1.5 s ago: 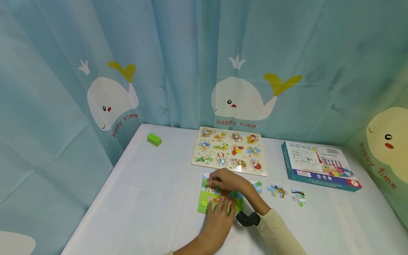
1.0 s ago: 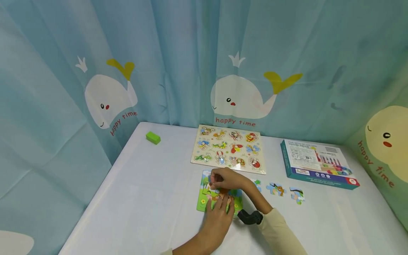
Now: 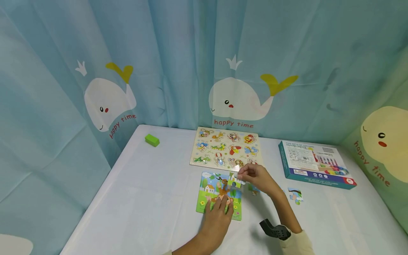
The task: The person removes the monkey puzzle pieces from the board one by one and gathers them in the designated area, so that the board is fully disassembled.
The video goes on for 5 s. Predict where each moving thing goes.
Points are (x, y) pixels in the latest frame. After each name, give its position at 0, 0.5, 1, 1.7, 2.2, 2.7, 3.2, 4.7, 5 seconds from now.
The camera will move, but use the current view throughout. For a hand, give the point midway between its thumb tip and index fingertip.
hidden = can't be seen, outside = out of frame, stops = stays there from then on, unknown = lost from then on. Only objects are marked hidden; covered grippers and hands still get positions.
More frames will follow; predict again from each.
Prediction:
jigsaw piece with white house: (235, 181) (254, 201) (254, 203) (254, 204) (254, 204) (254, 204) (254, 204) hidden hidden
left hand: (237, 213) (237, 213) (237, 212) (237, 212) (237, 213) (237, 212) (237, 212) (233, 220) (232, 224)
right hand: (246, 177) (264, 196) (264, 199) (264, 199) (265, 201) (266, 201) (266, 199) (230, 187) (228, 186)

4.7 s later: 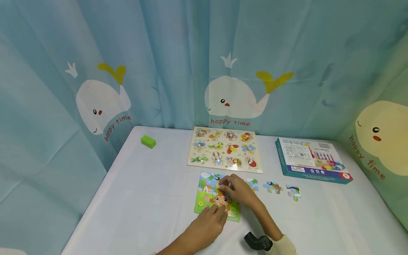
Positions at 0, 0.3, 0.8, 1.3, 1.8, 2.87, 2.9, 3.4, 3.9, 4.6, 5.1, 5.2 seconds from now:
jigsaw piece with monkey body and eye: (222, 196) (222, 195) (222, 195) (221, 195) (219, 194) (221, 194) (221, 194) (225, 191) (253, 192) (276, 209) stops
right hand: (228, 187) (227, 186) (227, 185) (227, 185) (227, 184) (229, 184) (229, 184) (233, 179) (261, 179) (287, 203) stops

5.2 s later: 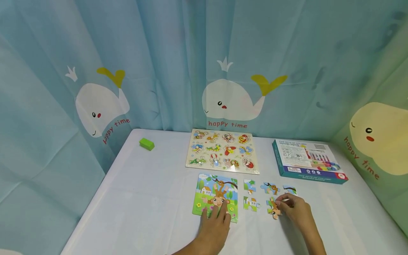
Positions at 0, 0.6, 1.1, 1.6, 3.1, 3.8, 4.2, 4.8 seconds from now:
right hand: (285, 202) (286, 204) (287, 205) (286, 203) (233, 195) stops

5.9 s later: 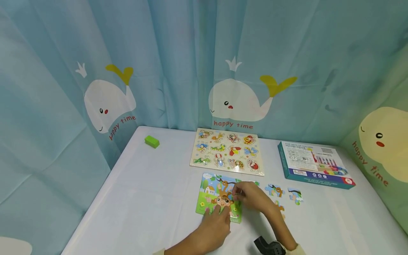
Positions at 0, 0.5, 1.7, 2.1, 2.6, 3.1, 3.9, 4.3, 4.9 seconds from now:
jigsaw piece with monkey eye and grass: (233, 196) (231, 194) (245, 189) (265, 193) (296, 213) (299, 217) stops
right hand: (242, 198) (241, 190) (259, 184) (280, 187) (309, 206) (312, 213) (314, 213) (313, 211) (293, 185)

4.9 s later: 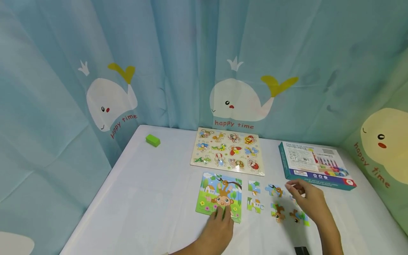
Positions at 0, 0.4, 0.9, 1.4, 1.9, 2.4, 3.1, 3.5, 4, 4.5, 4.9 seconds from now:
green corner jigsaw piece with flowers: (206, 203) (206, 203) (205, 203) (205, 203) (205, 203) (205, 203) (206, 201) (208, 197) (217, 188) (246, 194) (254, 218)
right hand: (293, 185) (239, 184) (216, 192) (217, 191) (217, 191) (217, 191) (217, 195) (218, 192) (229, 181) (255, 187) (264, 210)

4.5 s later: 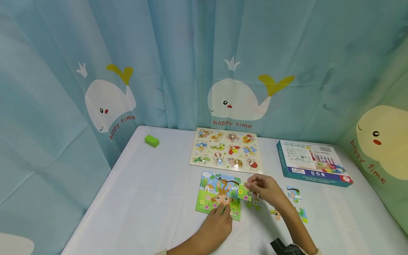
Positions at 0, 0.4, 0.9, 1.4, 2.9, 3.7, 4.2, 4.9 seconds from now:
green corner jigsaw piece with flowers: (245, 193) (253, 216) (254, 223) (253, 224) (251, 229) stops
left hand: (236, 218) (234, 216) (234, 212) (234, 212) (213, 191) (209, 193) (209, 193) unknown
right hand: (254, 185) (263, 208) (261, 215) (263, 218) (231, 198) (226, 207) stops

